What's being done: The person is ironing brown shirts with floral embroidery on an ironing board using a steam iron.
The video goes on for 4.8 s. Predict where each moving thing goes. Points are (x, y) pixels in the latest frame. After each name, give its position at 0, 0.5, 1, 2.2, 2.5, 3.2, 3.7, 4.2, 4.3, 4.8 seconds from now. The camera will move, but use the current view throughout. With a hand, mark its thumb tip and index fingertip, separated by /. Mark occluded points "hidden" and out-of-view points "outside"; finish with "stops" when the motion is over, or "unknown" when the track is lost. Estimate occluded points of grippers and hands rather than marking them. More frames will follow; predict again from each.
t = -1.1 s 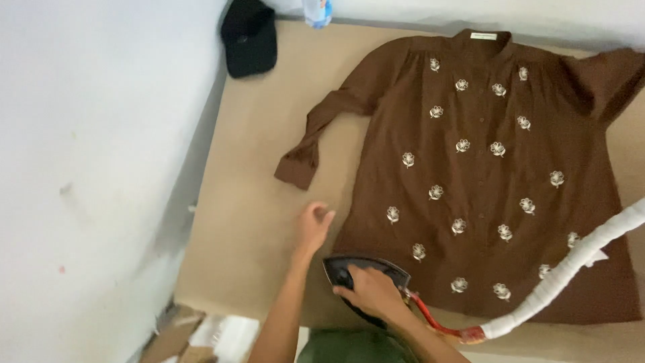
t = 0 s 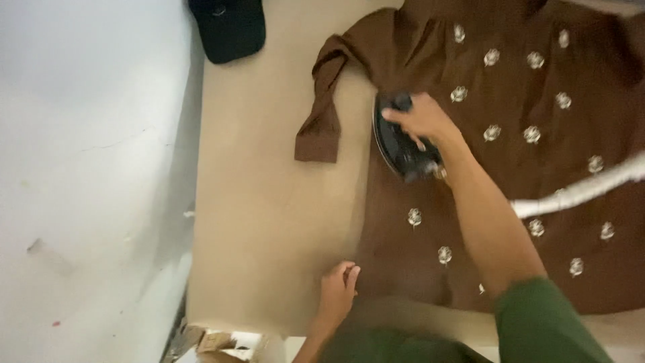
black steam iron with hose: (405, 138) (373, 273) (484, 289) (530, 226) (629, 216) outside (635, 148) stops
brown shirt with floral embroidery: (504, 161) (504, 161) (504, 161) (504, 161) (504, 161) (504, 161) (488, 175) (443, 284) (457, 284) outside
left hand: (356, 270)/(355, 267) (318, 217)/(317, 218) (374, 200)/(356, 193) (576, 271)/(564, 263) (614, 327)/(618, 300) (533, 269)/(514, 244) (355, 268)/(334, 270) (368, 303)/(354, 286) (447, 246)/(450, 220) outside
right hand: (383, 121)/(404, 128) (341, 280)/(358, 265) (481, 259)/(485, 269) (508, 203)/(516, 212) (617, 192)/(622, 200) outside (644, 286)/outside (542, 305)/(550, 297) (547, 270)/(577, 231) outside

